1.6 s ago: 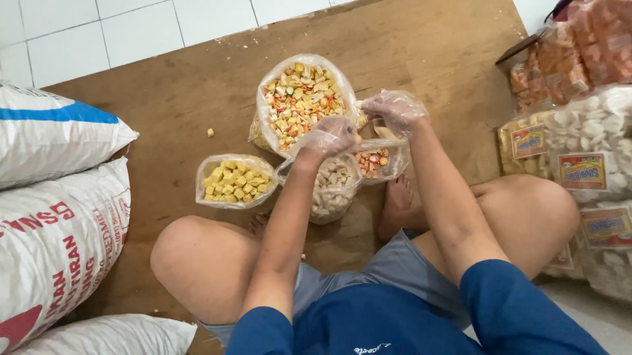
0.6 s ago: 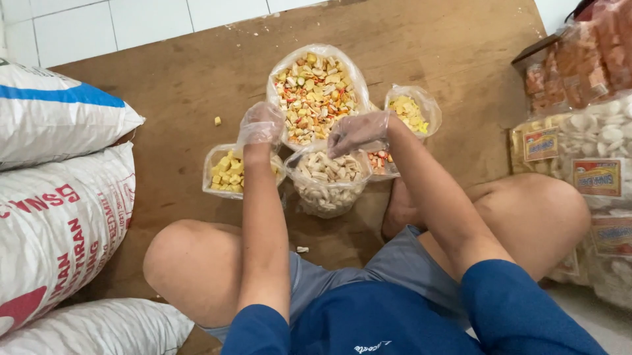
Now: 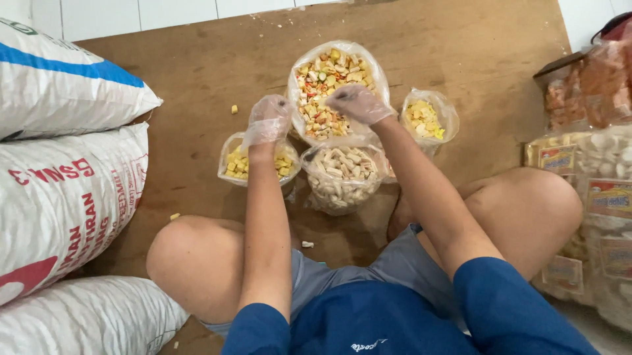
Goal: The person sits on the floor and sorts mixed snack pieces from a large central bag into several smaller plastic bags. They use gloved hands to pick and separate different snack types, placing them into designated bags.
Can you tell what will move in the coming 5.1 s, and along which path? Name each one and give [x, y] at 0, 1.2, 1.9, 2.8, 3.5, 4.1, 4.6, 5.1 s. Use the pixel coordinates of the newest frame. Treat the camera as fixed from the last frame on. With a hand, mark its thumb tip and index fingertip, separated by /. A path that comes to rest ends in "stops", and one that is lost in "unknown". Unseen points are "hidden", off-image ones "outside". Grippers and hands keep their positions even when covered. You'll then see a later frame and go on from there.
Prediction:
pale yellow flat chip: hidden hidden hidden hidden hidden [349, 88] [395, 103] hidden
left hand: [288, 107]/[290, 111] [314, 121]/[314, 128] [323, 117]/[321, 125] [343, 125]/[340, 111] [347, 118]/[337, 121] [327, 101]/[321, 95] [349, 112]/[346, 105] [431, 118]/[430, 112]
right hand: [326, 105]/[326, 104] [363, 137]/[363, 134] [364, 131]/[365, 128] [354, 110]/[354, 111] [357, 108]/[360, 110] [349, 89]/[353, 90] [397, 106]/[398, 107] [451, 131]/[455, 131]

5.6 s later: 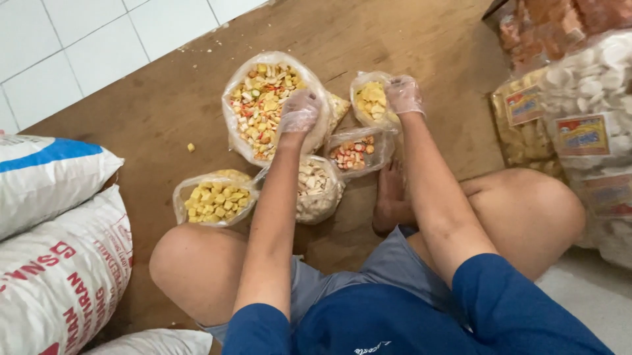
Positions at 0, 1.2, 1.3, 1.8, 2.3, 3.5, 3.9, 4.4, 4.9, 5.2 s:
small plastic bag of yellow cube snacks: [215, 200] [215, 200] [215, 200] [215, 200] [215, 200] [222, 184] [210, 185] [210, 180] [216, 170] [218, 166]
left hand: [307, 105]/[310, 101] [289, 122]/[289, 119] [290, 122]/[290, 118] [285, 112]/[276, 103] [281, 104]/[284, 110] [209, 155]/[205, 163] [176, 174]/[183, 174] [197, 189]/[187, 191] [179, 183]/[180, 189] [170, 185]/[177, 186]
right hand: [387, 83]/[387, 84] [321, 80]/[325, 82] [321, 79]/[326, 81] [319, 81]/[320, 80] [298, 76]/[306, 72] [241, 115]/[246, 115] [215, 176]/[223, 169] [230, 153]/[231, 145] [238, 135]/[243, 132] [239, 127]/[244, 123]

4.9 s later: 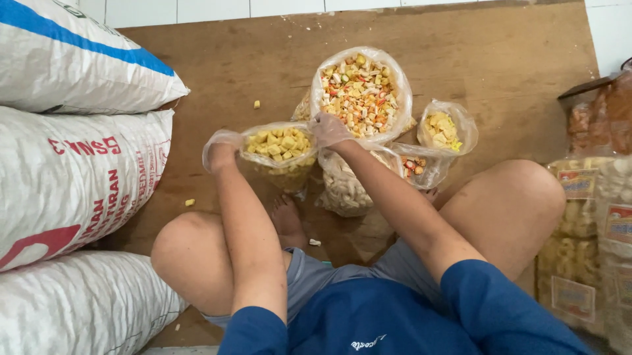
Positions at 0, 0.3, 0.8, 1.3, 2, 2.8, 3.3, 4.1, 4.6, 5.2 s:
small plastic bag of yellow cube snacks: [279, 148] [284, 145] [292, 141] stops
left hand: [244, 146]/[240, 151] [243, 144]/[244, 148] [268, 124]/[263, 125] [298, 138]/[294, 143] [345, 122]/[342, 124] [342, 126]/[341, 129] [408, 128]/[410, 126] [335, 117]/[332, 120] [335, 103]/[335, 104] [325, 137]/[325, 139]
right hand: [308, 126]/[310, 125] [311, 119]/[314, 118] [317, 124]/[314, 118] [342, 110]/[343, 109] [379, 135]/[384, 132] [398, 115]/[397, 112] [422, 154]/[422, 158] [396, 124]/[395, 118] [362, 124]/[359, 117] [359, 130]/[360, 131]

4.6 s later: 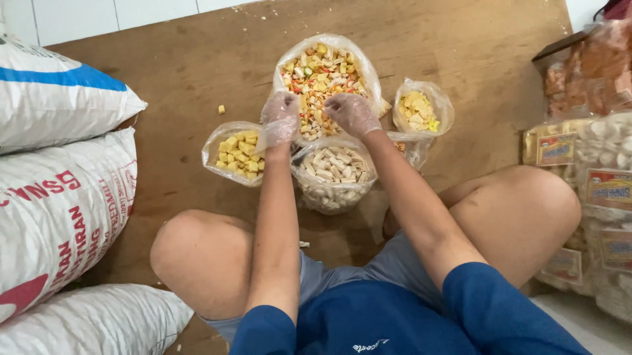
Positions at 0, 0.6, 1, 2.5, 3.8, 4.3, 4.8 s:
left hand: [296, 98]/[296, 98] [293, 134]/[294, 136] [295, 127]/[296, 129] [390, 140]/[387, 141] [326, 116]/[324, 120] [324, 114]/[320, 118] [316, 117]/[312, 120]
right hand: [327, 116]/[324, 108] [328, 121]/[329, 120] [318, 121]/[323, 118] [415, 157]/[420, 148] [349, 107]/[348, 103] [353, 105]/[356, 108] [351, 113]/[354, 113]

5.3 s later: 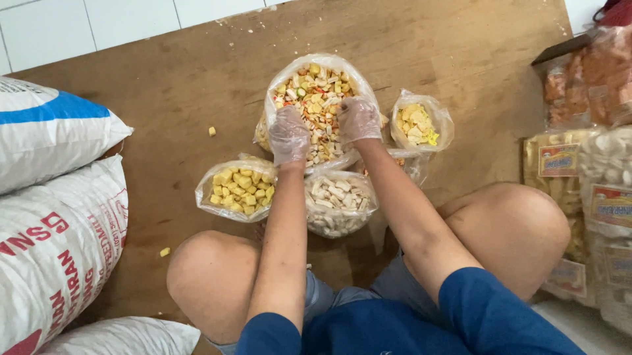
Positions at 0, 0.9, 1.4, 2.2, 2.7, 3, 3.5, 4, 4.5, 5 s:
left hand: [298, 119]/[294, 122] [334, 107]/[334, 109] [378, 135]/[373, 139] [318, 148]/[315, 152] [318, 149]/[314, 153] [328, 155]/[317, 152] [332, 159]/[319, 149] [327, 149]/[317, 144] [322, 152]/[314, 150] [319, 100]/[318, 105]
right hand: [339, 117]/[338, 115] [356, 98]/[355, 96] [391, 148]/[397, 143] [352, 111]/[353, 106] [333, 114]/[337, 107] [343, 107]/[342, 96] [340, 106]/[341, 100] [340, 111]/[342, 115] [337, 109]/[339, 106] [324, 106]/[326, 106]

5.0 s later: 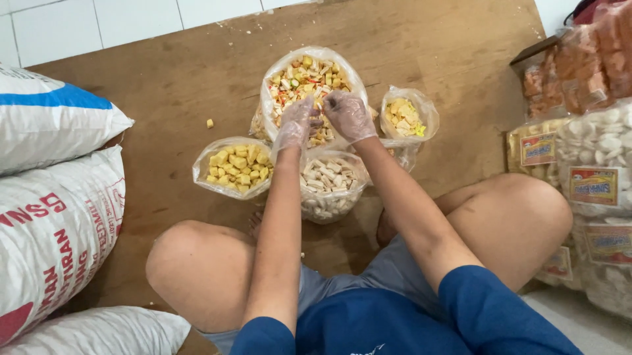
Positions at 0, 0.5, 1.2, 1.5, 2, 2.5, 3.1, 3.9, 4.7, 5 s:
red and white snack piece: hidden [309, 105] [316, 104] [349, 102] hidden hidden hidden hidden hidden hidden
left hand: [316, 95]/[315, 102] [308, 105]/[302, 104] [300, 97]/[295, 94] [312, 97]/[307, 95] [327, 109]/[323, 106] [324, 117]/[327, 119] [322, 110]/[322, 111] [306, 128]/[304, 127] [308, 131]/[305, 132] [311, 129]/[308, 131]
right hand: [321, 103]/[322, 104] [307, 102]/[308, 98] [320, 108]/[312, 94] [353, 106]/[343, 93] [385, 152]/[389, 144] [389, 81]/[391, 83] [313, 113]/[317, 102] [405, 97]/[406, 93] [330, 128]/[332, 125] [334, 131]/[336, 128]

